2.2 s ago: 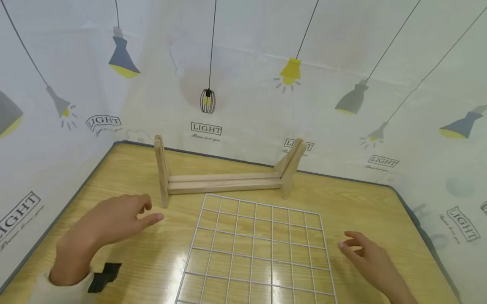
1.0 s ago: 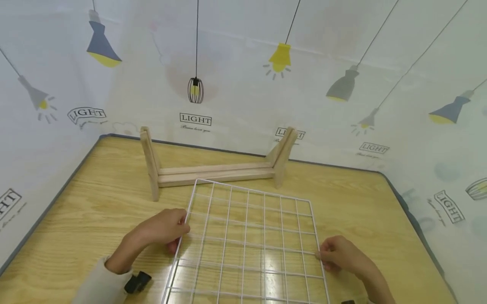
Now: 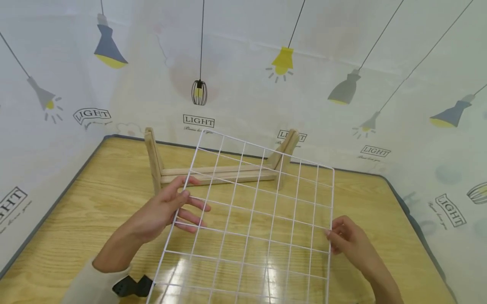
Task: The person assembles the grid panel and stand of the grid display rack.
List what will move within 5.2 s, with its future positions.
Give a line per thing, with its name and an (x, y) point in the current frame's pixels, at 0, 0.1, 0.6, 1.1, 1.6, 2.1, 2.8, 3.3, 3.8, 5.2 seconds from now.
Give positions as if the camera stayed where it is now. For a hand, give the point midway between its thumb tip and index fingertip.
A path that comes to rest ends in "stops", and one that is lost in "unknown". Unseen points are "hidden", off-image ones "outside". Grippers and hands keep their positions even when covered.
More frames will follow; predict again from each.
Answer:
white wire grid panel: (257, 220) (258, 217) (255, 204) (255, 195) (258, 190) (264, 188) (274, 181) (299, 176) (314, 169) (331, 166)
wooden rack stand: (220, 174) (220, 174) (220, 174) (220, 174) (220, 174) (220, 174) (220, 174) (220, 174) (220, 174) (246, 191)
left hand: (197, 187) (195, 184) (187, 176) (184, 173) (183, 173) (187, 176) (193, 181) (179, 168) (159, 153) (190, 156)
right hand: (324, 227) (326, 225) (326, 202) (294, 196) (262, 192) (257, 193) (264, 190) (279, 186) (291, 181) (305, 177)

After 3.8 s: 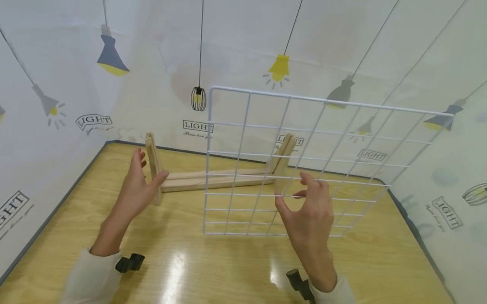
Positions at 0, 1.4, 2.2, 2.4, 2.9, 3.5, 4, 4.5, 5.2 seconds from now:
white wire grid panel: (310, 171) (327, 168) (327, 164) (325, 164) (321, 155) (325, 131) (330, 108) (328, 97) (323, 87)
wooden rack stand: (218, 179) (244, 194) (262, 209) (262, 211) stops
left hand: (159, 157) (190, 160) (206, 172) (207, 177) (206, 181) stops
right hand: (288, 183) (301, 180) (301, 179) (300, 179) (301, 173) (303, 153) (312, 136) (314, 126) (314, 116)

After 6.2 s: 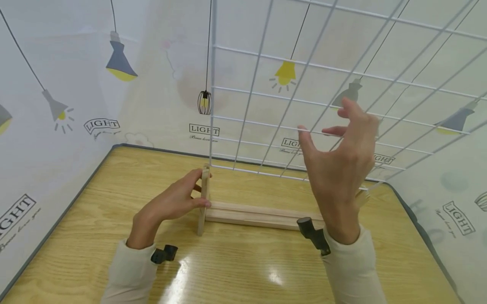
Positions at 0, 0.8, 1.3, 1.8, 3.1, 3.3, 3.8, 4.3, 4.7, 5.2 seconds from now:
white wire grid panel: (329, 88) (324, 90) (322, 91) (323, 92) (322, 110) (321, 112) (324, 116) (320, 122) stops
right hand: (319, 114) (316, 116) (310, 116) (310, 118) (300, 133) (299, 135) (298, 138) (297, 142) (378, 157) (383, 161)

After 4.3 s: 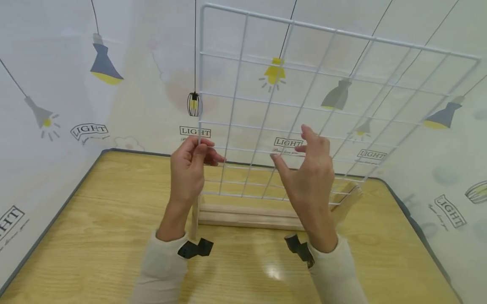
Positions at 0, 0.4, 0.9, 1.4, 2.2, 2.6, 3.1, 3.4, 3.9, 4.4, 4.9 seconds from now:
right hand: (287, 142) (366, 155) (373, 158) stops

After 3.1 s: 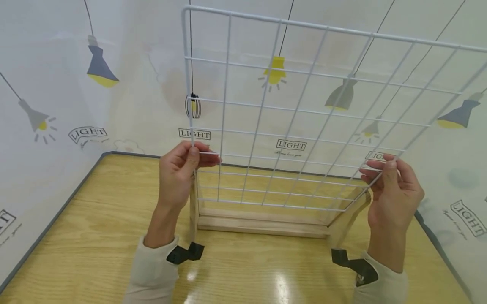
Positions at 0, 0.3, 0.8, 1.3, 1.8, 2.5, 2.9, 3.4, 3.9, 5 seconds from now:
white wire grid panel: (303, 124) (303, 125) (303, 127) (303, 128) (303, 128) (302, 131) (301, 133) (301, 133) (301, 135) (298, 142)

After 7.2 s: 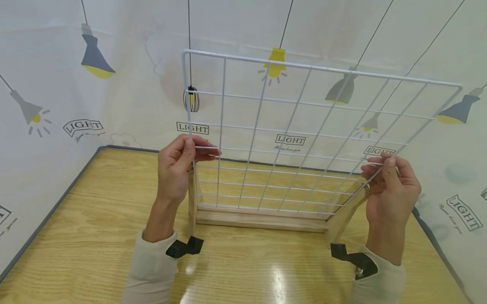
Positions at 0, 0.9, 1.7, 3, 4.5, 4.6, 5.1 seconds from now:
white wire grid panel: (298, 146) (297, 149) (296, 152) (295, 155) (293, 159) stops

